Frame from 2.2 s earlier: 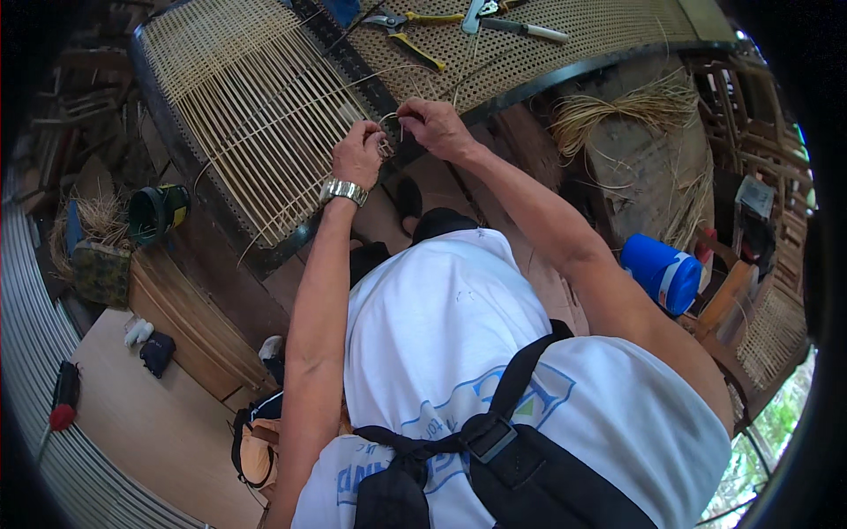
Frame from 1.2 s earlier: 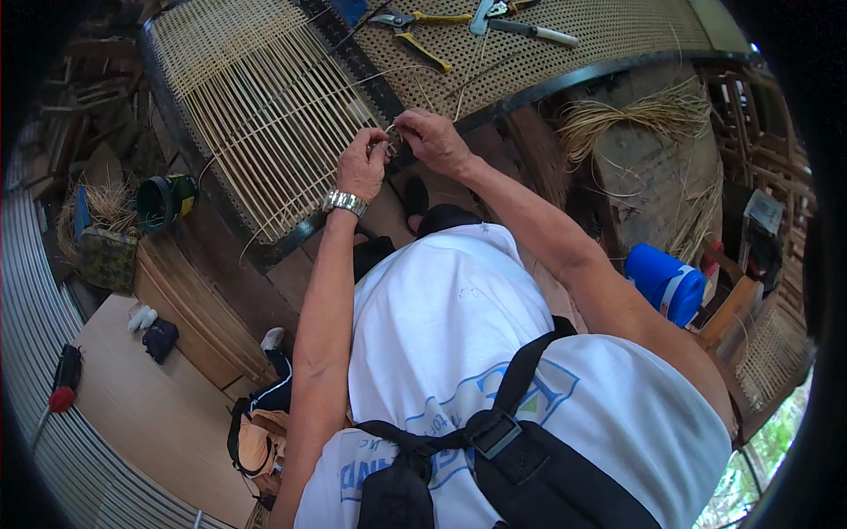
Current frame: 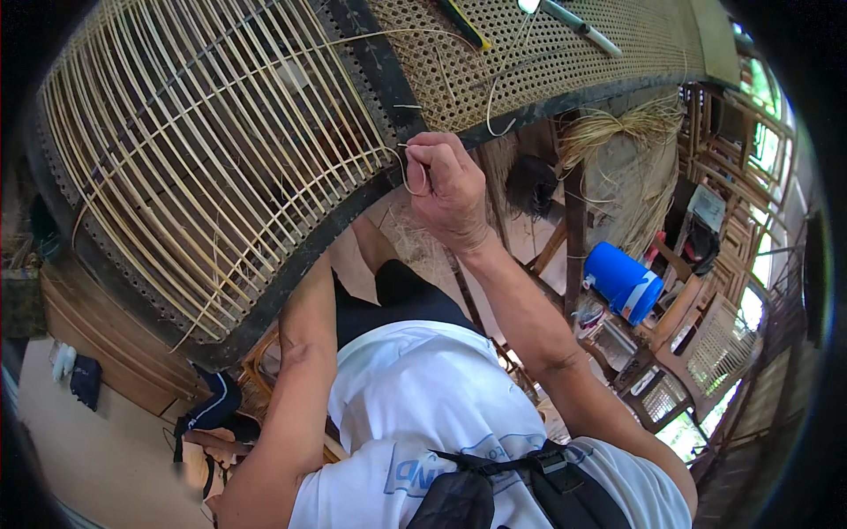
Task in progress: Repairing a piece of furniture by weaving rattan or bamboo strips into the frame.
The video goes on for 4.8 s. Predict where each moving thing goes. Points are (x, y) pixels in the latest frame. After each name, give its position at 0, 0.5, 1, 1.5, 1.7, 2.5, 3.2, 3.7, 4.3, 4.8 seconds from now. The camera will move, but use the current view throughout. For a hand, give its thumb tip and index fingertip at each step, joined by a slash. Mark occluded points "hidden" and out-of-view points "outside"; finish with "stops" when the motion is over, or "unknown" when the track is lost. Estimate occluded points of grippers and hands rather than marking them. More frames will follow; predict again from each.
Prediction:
thin rattan strip: (307, 193) (306, 204) (284, 212) (289, 194) (286, 194) (281, 200) (269, 208) (285, 209) (311, 191) (297, 199)
thin metal pick: (524, 63) (524, 63) (524, 63) (524, 63) (524, 63) (524, 63) (524, 63) (524, 63) (503, 68) (489, 114)
left hand: (354, 190)/(354, 186) (362, 200)/(361, 194) (419, 277)/(414, 269) (393, 271)/(389, 262) (390, 276)/(388, 266) (373, 203)/(363, 196) (394, 199)/(378, 175) (408, 196)/(405, 191) (283, 228)/(293, 222) (314, 260)/(316, 247)
right hand: (411, 164)/(414, 153) (412, 149)/(415, 139) (404, 145)/(412, 142) (391, 145)/(403, 146) (389, 145)/(401, 148) (387, 147)/(397, 145) (391, 153)/(399, 149) (420, 176)/(425, 157) (538, 66)/(531, 51) (508, 132)/(508, 122)

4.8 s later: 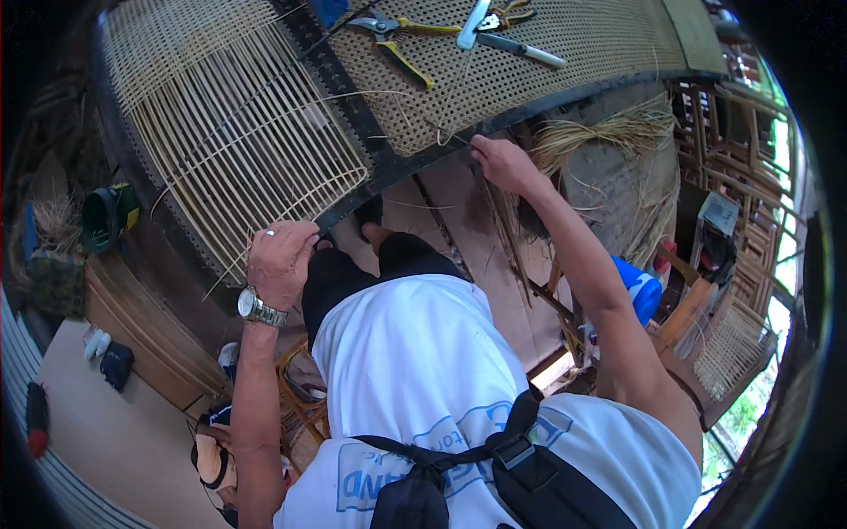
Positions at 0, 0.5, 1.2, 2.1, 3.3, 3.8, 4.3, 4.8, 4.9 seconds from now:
thin rattan strip: (304, 198) (296, 206) (290, 210) (277, 219) (295, 215) (275, 211) (317, 196) (294, 214) (294, 215)
thin metal pick: (458, 138) (449, 152) (434, 177) (391, 144) (385, 144) (366, 137) (416, 158) (397, 171) (397, 171)
left hand: (314, 239)/(315, 231) (316, 237)/(314, 231) (308, 249)/(308, 239) (313, 253)/(311, 245) (310, 247)/(303, 243) (313, 243)/(304, 235) (395, 191)/(402, 179) (344, 198)/(344, 187) (345, 200)/(345, 188)
right hand: (474, 151)/(474, 142) (501, 141)/(494, 137) (448, 211)/(449, 205) (422, 176)/(423, 169) (403, 167)/(406, 163) (413, 147)/(415, 138) (442, 158)/(445, 151) (424, 174)/(427, 168) (425, 175)/(427, 170)

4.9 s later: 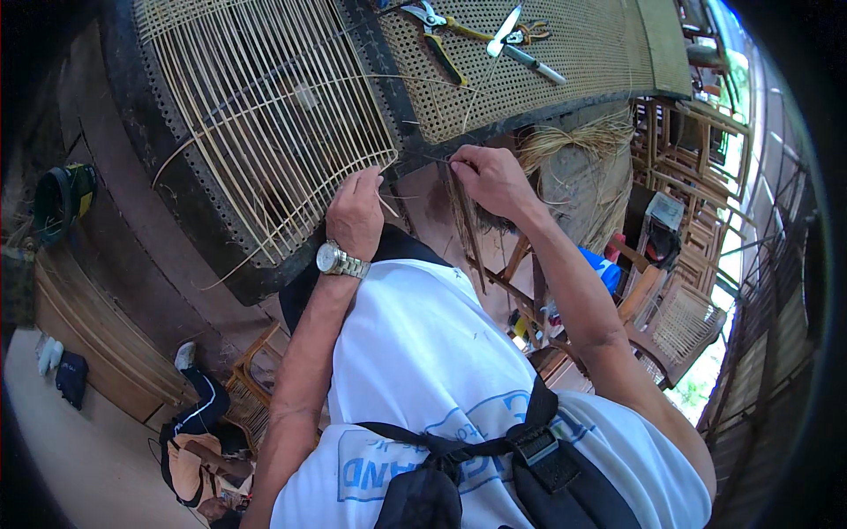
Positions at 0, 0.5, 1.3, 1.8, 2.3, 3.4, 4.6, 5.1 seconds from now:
thin rattan strip: (318, 192) (313, 200) (310, 185) (307, 181) (307, 186) (350, 188) (292, 164) (284, 166)
left hand: (376, 180)/(377, 168) (379, 187)/(378, 175) (371, 184)/(380, 177) (361, 179)/(370, 168) (376, 169)/(374, 160) (414, 134)/(403, 136) (392, 132)/(393, 126) (388, 139)/(394, 128)
right hand: (458, 164)/(457, 159) (441, 163)/(442, 162) (399, 150)/(404, 145) (392, 143)/(390, 139) (537, 140)/(533, 130) (479, 170)/(491, 148) (417, 133)/(420, 129) (400, 145)/(404, 141)

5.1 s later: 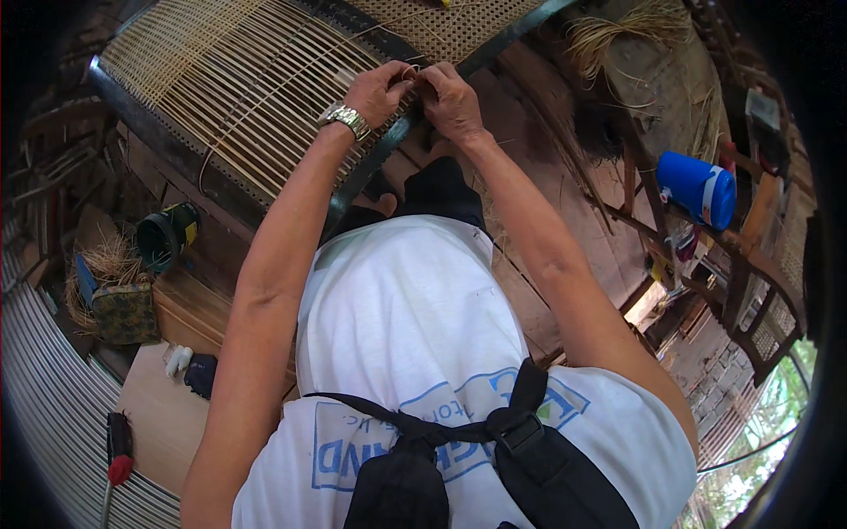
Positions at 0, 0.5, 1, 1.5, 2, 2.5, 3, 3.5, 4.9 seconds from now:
thin rattan strip: (318, 143) (326, 138) (326, 132) (335, 164) (340, 160) (339, 159) (340, 170) (346, 162) (345, 154)
left hand: (407, 84)/(410, 72) (414, 85)/(414, 63) (414, 84)/(416, 65) (405, 89)/(402, 88) (416, 93)/(412, 92) (413, 99)/(407, 98) (423, 99)/(416, 98) (415, 98)/(409, 99) (414, 102)/(411, 100)
right hand: (419, 84)/(422, 79) (424, 84)/(424, 76) (428, 82)/(429, 75) (423, 96)/(423, 89) (467, 28)/(466, 14) outside outside (242, 8)/(245, 5) outside

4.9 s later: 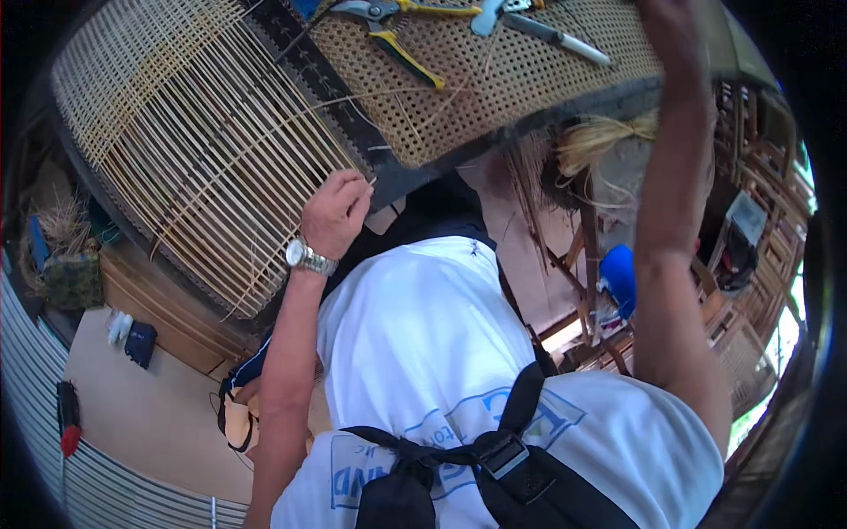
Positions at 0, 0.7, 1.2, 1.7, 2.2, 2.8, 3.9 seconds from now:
thin rattan strip: (288, 246) (279, 234) (278, 230) (279, 233) (284, 226) (277, 240) (265, 271)
short dark peg: hidden (428, 208) (403, 213) (389, 210) hidden hidden hidden
left hand: (367, 193)/(364, 189) (371, 179)/(365, 174) (371, 177)/(366, 172) (374, 179)/(367, 175) (382, 175)/(380, 164) (374, 205)/(367, 173) (228, 310)/(228, 309)
right hand: outside (412, 171)/(434, 163) (390, 179)/(409, 169) (382, 182)/(398, 174) (374, 194)/(387, 184) (391, 145)/(402, 153) (379, 159)/(380, 151)

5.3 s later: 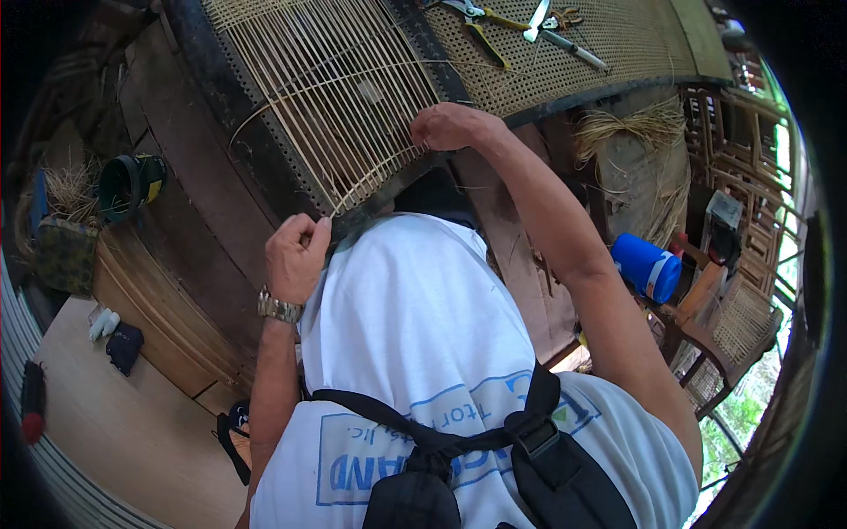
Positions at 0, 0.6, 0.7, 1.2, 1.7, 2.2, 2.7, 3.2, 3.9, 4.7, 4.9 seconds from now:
thin rattan strip: (375, 171) (372, 176) (374, 175) (380, 171) (382, 170) (378, 171) (375, 173) (367, 179) (354, 187) (365, 182) (378, 174)
left hand: (321, 217)/(309, 233) (312, 211)/(303, 234) (310, 211)/(301, 235) (305, 214)/(299, 238) (309, 220)/(305, 241) (303, 217)/(300, 240) (299, 216)/(298, 240) (303, 216)/(299, 236) (300, 213)/(298, 234) (299, 219)/(297, 239) (298, 221)/(295, 243)
right hand: (434, 138)/(420, 140) (402, 176)/(382, 167) (402, 176)/(384, 166) (446, 158)/(442, 133) (432, 163)/(424, 136) (432, 161)/(420, 143) (422, 165)/(411, 149) (385, 192)/(377, 172) (368, 207)/(355, 188) (379, 204)/(370, 177) (433, 165)/(438, 145)

